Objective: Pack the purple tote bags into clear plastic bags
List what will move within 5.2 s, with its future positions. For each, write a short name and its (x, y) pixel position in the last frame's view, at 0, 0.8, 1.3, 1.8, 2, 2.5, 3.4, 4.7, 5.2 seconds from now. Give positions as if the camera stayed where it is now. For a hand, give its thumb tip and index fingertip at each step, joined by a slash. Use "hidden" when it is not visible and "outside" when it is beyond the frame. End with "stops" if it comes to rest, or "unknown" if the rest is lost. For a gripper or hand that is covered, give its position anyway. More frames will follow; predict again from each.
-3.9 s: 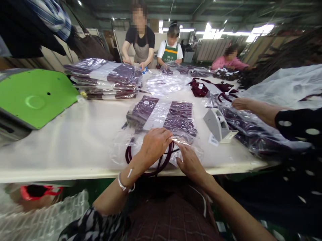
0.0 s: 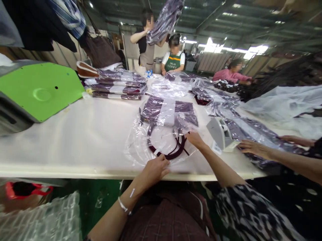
left hand: (168, 171)/(169, 167) (150, 149)/(156, 143) (127, 148)/(129, 147) (117, 161)/(119, 158) (113, 166)/(116, 163) (156, 114)/(153, 105) unknown

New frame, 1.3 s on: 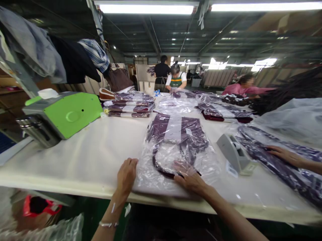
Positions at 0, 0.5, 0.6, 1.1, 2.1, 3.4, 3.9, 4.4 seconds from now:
left hand: (134, 164)/(136, 163) (123, 179)/(126, 175) (120, 184)/(123, 181) (162, 130)/(160, 122) unknown
right hand: (176, 174)/(173, 164) (221, 205)/(220, 194) (235, 223)/(233, 209) (181, 135)/(184, 127) (184, 135)/(188, 131) (185, 131)/(189, 128) (192, 127)/(200, 126) (194, 128)/(199, 125)

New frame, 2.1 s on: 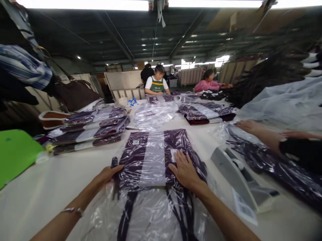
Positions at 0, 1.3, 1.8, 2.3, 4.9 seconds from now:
purple tote bag in clear plastic bag: (155, 175) (156, 173) (160, 172) (161, 174) (154, 177)
right hand: (169, 164)/(174, 153) (169, 153)/(174, 145) (177, 143)/(186, 139) (180, 144)/(184, 137) outside

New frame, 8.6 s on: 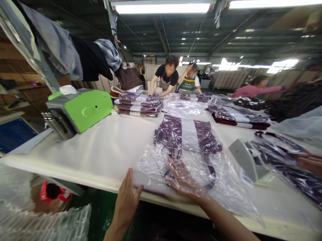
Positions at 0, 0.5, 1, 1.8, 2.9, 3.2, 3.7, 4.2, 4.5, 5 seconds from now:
left hand: (139, 181)/(132, 168) (139, 160)/(136, 165) (185, 131)/(180, 137) (185, 142)/(184, 141) (186, 145)/(185, 141) (186, 146)/(184, 141) (186, 145)/(184, 141) (187, 145)/(184, 140) (186, 144)/(184, 140) (160, 134)/(152, 130)
right hand: (167, 182)/(165, 166) (166, 152)/(167, 141) (176, 148)/(174, 144) (262, 155)/(263, 152) (278, 189)/(281, 192) (224, 160)/(227, 168) (185, 143)/(188, 144) (186, 144)/(191, 141) (190, 144)/(195, 144) (213, 141)/(220, 141)

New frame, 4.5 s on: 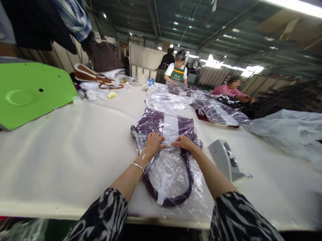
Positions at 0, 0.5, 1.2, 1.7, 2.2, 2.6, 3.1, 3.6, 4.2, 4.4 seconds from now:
purple tote bag in clear plastic bag: (168, 141) (168, 142) (158, 137) (156, 139) (157, 144) (158, 140) (158, 140) (161, 134) (159, 135) (158, 134)
left hand: (166, 144)/(164, 140) (136, 134)/(127, 129) (143, 129)/(141, 119) (155, 163)/(159, 149) (126, 224)/(137, 208) (127, 163)/(134, 157) (138, 180)/(138, 179) (146, 129)/(146, 133) (145, 134)/(145, 136) (145, 134)/(144, 136)
right hand: (171, 144)/(176, 143) (194, 141)/(200, 140) (184, 157)/(187, 159) (177, 154)/(173, 147) (167, 206)/(160, 176) (164, 168)/(160, 169) (164, 168)/(160, 168) (171, 151)/(171, 156) (171, 153)/(173, 158) (174, 157)/(176, 156)

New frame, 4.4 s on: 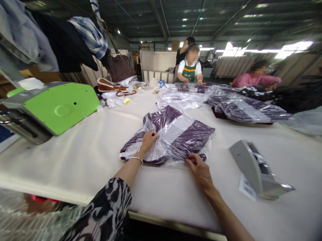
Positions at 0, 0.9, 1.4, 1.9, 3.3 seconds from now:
purple tote bag in clear plastic bag: (169, 136) (162, 137) (165, 137) (162, 137) (161, 137)
right hand: (187, 159)/(188, 159) (295, 178)/(296, 183) (243, 182)/(246, 187) (160, 142)/(163, 140) (294, 182)/(296, 187)

